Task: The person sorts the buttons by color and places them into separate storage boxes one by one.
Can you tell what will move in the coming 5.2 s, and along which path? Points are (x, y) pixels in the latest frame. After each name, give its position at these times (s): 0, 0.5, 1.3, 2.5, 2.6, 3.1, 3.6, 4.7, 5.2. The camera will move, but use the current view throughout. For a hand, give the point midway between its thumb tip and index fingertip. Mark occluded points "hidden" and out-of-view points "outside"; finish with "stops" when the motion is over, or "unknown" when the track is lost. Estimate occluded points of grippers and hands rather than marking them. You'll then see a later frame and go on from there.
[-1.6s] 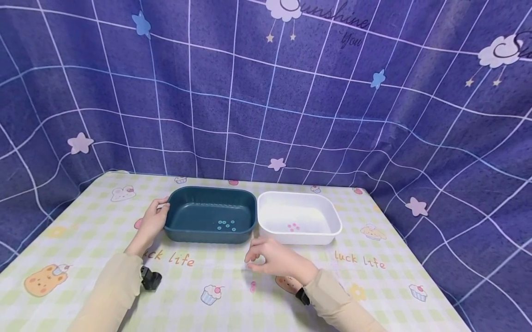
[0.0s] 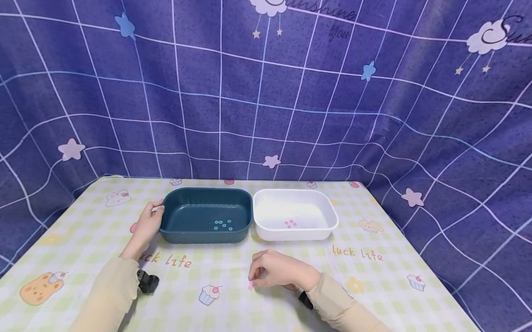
small pink button: (251, 282) (251, 282) (250, 280) (254, 262) (255, 258) (261, 240) (268, 231) (286, 220) (294, 219)
right hand: (246, 283) (246, 281) (245, 279) (249, 260) (249, 257) (256, 241) (262, 231) (280, 220) (288, 218)

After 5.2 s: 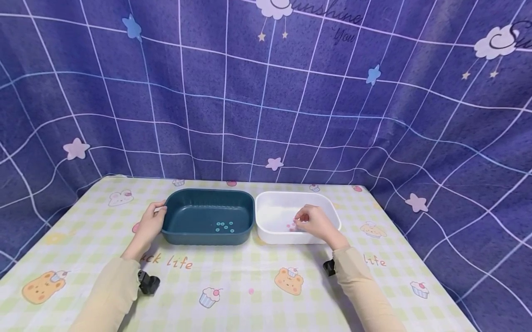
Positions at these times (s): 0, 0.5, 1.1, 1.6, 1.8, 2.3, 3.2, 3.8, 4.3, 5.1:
right hand: (290, 221) (295, 220) (294, 221) (291, 221) (289, 221) (281, 222) (267, 231) (256, 240) (248, 250) (242, 269)

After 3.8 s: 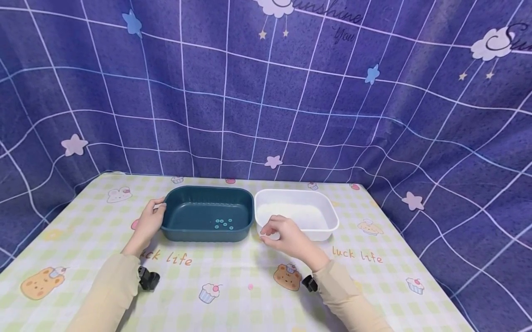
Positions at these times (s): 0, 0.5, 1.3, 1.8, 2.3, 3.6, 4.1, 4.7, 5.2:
small pink button: (250, 287) (250, 287) (250, 287) (250, 287) (250, 287) (249, 287) (248, 284) (247, 279) (252, 262)
right hand: (255, 237) (247, 247) (242, 265) (244, 275) (245, 283) (246, 288) (244, 284) (243, 278) (246, 263)

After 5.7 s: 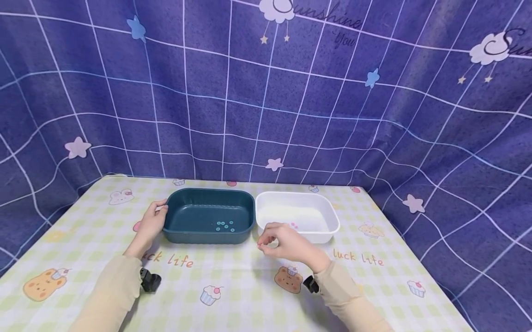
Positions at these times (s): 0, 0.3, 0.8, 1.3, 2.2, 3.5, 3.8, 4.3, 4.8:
small pink button: (259, 246) (263, 240) (268, 230) (274, 224) (279, 219) (281, 222) (283, 228) stops
right hand: (254, 247) (257, 240) (262, 231) (267, 224) (272, 219) (276, 219) stops

